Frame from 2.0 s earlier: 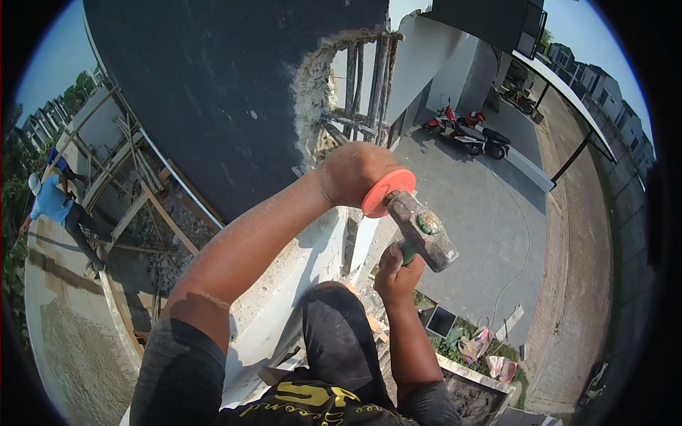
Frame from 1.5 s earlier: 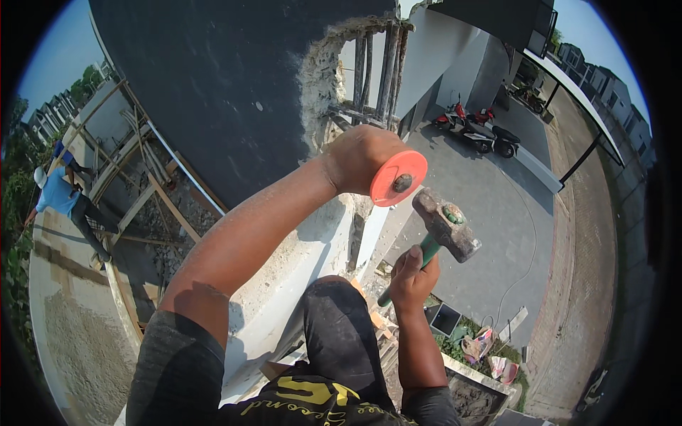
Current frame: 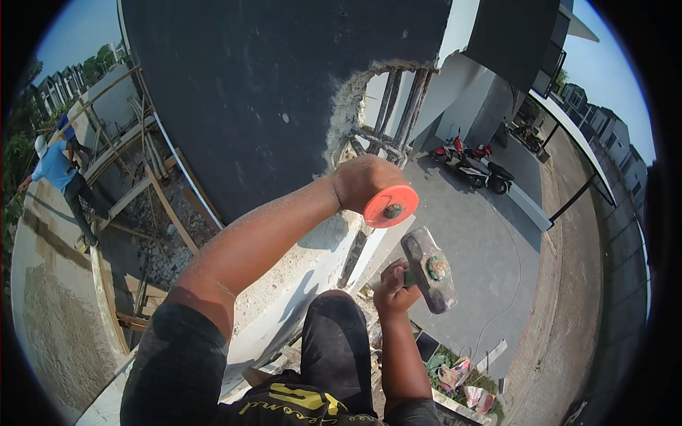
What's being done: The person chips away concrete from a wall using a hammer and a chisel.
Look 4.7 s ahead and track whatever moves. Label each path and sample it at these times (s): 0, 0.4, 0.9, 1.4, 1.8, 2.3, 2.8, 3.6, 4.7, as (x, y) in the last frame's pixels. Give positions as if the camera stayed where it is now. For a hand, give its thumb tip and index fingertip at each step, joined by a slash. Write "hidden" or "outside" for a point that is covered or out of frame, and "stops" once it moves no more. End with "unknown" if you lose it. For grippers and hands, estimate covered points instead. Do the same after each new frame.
chisel with orange hand guard: (390, 206) (384, 208) (391, 202) (399, 201) (399, 198) (397, 198) (381, 192) (374, 189) (330, 198)
hammer with green handle: (422, 273) (482, 361) (437, 281) (483, 335) (496, 347) (460, 312) (398, 241) (400, 235) (407, 254)
left hand: (388, 198)/(388, 189) (390, 204)/(391, 199) (396, 199)/(393, 193) (400, 198)/(398, 192) (401, 194)/(397, 188) (401, 199)/(399, 191) (389, 196)/(389, 189) (381, 194)/(385, 182) (344, 194)/(345, 189)
right hand: (402, 282)/(406, 269) (480, 390)/(476, 328) (428, 293)/(419, 279) (463, 318)/(438, 286) (485, 347)/(459, 304) (425, 276)/(410, 270) (395, 269)/(395, 265) (385, 254)/(387, 258) (390, 259)/(387, 261)

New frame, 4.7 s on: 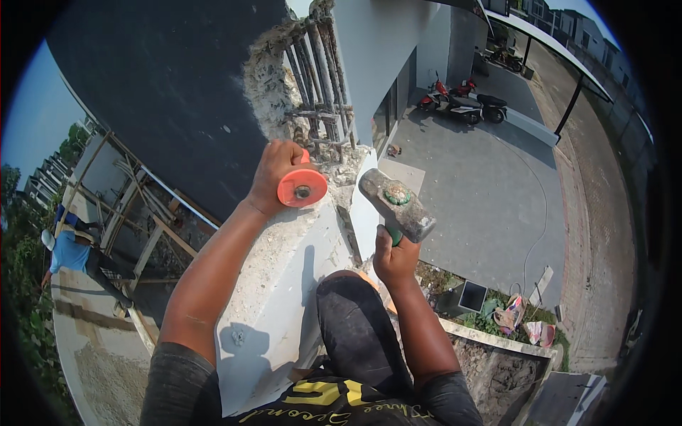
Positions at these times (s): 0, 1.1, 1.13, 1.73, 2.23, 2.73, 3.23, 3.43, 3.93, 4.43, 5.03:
chisel with orange hand guard: (302, 186) (192, 122) (195, 120) (313, 220) (334, 189) (354, 168) (368, 161) (370, 164) (376, 172) (362, 163) (364, 185)
hammer with green handle: (396, 217) (354, 308) (354, 308) (359, 313) (381, 317) (484, 297) (475, 284) (474, 297) (453, 261) (448, 292) (427, 266)
left hand: (315, 177)/(313, 172) (173, 103)/(188, 109) (169, 99)/(185, 104) (333, 216)/(327, 210) (346, 185)/(346, 179) (368, 160)/(364, 149) (372, 153)/(364, 144) (373, 158)/(369, 151) (378, 164)/(374, 159) (365, 161)/(362, 154) (369, 180)/(370, 170)
right hand: (377, 228)/(379, 231) (351, 320)/(374, 314) (352, 320)/(376, 313) (359, 322)/(382, 317) (383, 329)/(397, 322) (482, 319)/(453, 281) (460, 307)/(456, 254) (468, 324)/(460, 265) (432, 274)/(432, 249) (460, 317)/(439, 274) (411, 274)/(404, 251)

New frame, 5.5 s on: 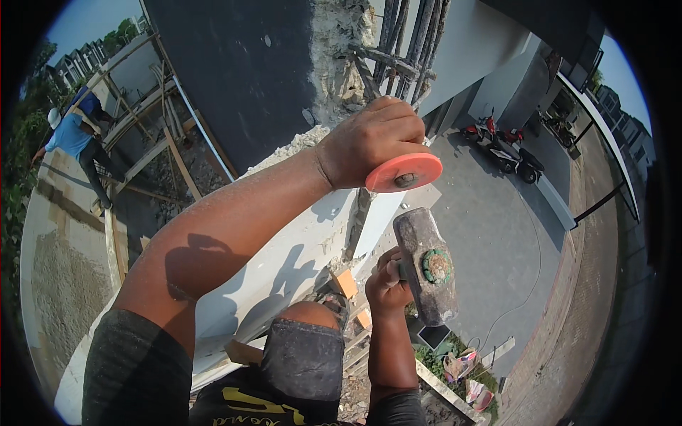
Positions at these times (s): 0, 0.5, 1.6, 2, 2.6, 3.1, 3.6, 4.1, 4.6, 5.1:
chisel with orange hand guard: (403, 171) (409, 173) (395, 158) (391, 155) (386, 140) (416, 232) (314, 155) outside outside (468, 7)
hammer with green handle: (420, 268) (427, 289) (434, 228) (432, 291) (440, 233) (441, 371) (407, 367) (360, 323) (413, 314) hidden
left hand: (411, 162)/(416, 156) (419, 166)/(417, 160) (408, 153)/(409, 148) (404, 149)/(410, 144) (404, 141)/(414, 130) (415, 219)/(423, 214) (363, 151)/(362, 135) outside (459, 23)/(469, 6) (472, 35)/(482, 25)
right hand: (381, 263)/(387, 264) (388, 260)/(397, 255) (408, 238)/(400, 242) (399, 264)/(392, 254) (410, 231)/(402, 239) (426, 376)/(416, 341) (383, 355)/(382, 337) (356, 327)/(380, 317) (387, 327)/(398, 322) unknown

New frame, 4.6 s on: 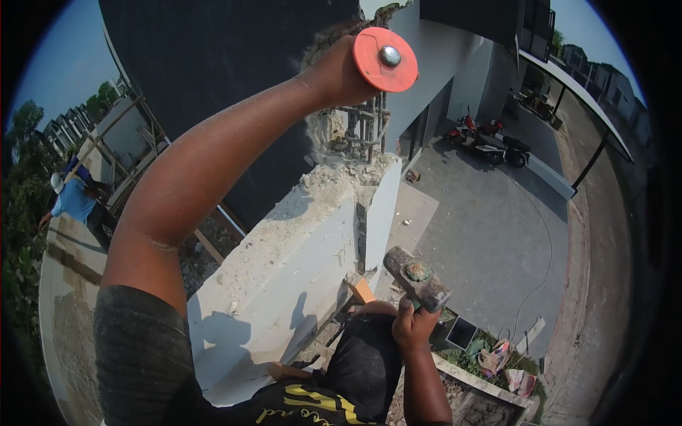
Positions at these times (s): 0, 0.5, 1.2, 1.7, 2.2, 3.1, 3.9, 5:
chisel with orange hand guard: (383, 60) (397, 62) (400, 61) (390, 60) (392, 78) (368, 53) (302, 4) (384, 156)
hammer with green handle: (416, 285) (607, 175) (541, 94) (482, 101) (450, 143) (593, 274) (585, 325) (567, 367)
left hand: (392, 76)/(397, 60) (402, 82)/(409, 71) (409, 81)/(410, 64) (400, 74)/(402, 59) (405, 95)/(411, 81) (396, 78)/(404, 69) (330, 25)/outside (391, 142)/(389, 137)
right hand: (397, 298)/(406, 296) (636, 125)/(600, 139) (517, 63)/(506, 99) (480, 89)/(475, 119) (431, 153)/(446, 166) (647, 252)/(614, 235) unknown

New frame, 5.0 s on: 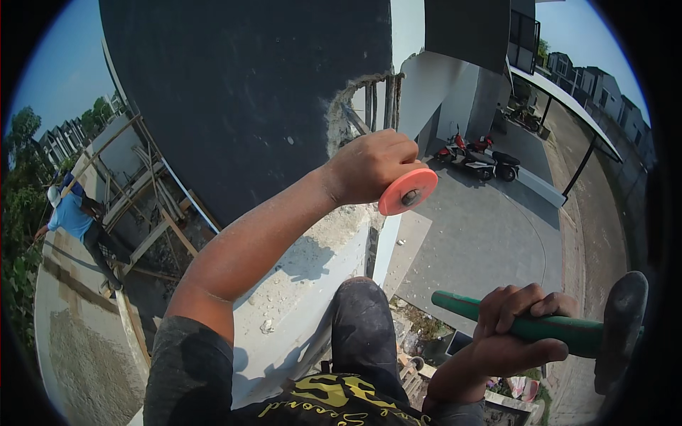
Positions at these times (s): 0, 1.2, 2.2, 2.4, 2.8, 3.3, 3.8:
chisel with orange hand guard: (406, 190) (424, 164) (397, 157) (418, 162) (410, 161) (403, 155) (388, 159)
hammer with green handle: (558, 330) (457, 213) (525, 267) (493, 284) (502, 303) (437, 217) (464, 220)
left hand: (410, 178)/(411, 175) (425, 160)/(419, 158) (402, 155)/(395, 150) (420, 155)/(416, 145) (413, 155)/(408, 148) (411, 165)/(408, 158) (398, 160)/(396, 147)
right hand: (568, 352)/(539, 302) (438, 214)/(439, 225) (515, 275)/(488, 262) (471, 285)/(462, 260) (498, 310)/(475, 271) (420, 231)/(426, 232) (441, 238)/(442, 243)

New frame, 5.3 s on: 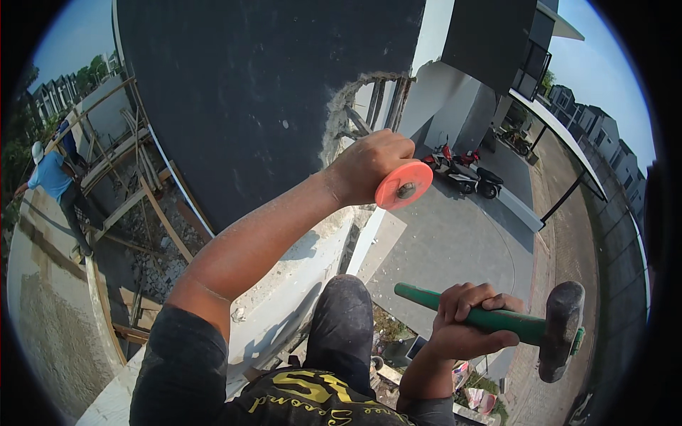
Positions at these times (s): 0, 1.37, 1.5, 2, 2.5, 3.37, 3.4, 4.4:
chisel with orange hand guard: (402, 183) (418, 170) (419, 168) (413, 183) (403, 180) (389, 183) (391, 184) (386, 167)
hammer with green handle: (514, 324) (527, 322) (527, 322) (435, 232) (468, 266) (484, 291) (489, 309) (407, 223)
right hand: (519, 344)/(492, 299) (542, 351)/(523, 305) (546, 345)/(522, 301) (423, 250)/(417, 250) (458, 274)/(443, 266) (480, 289)/(456, 275) (471, 287)/(449, 271) (402, 255)/(403, 248)

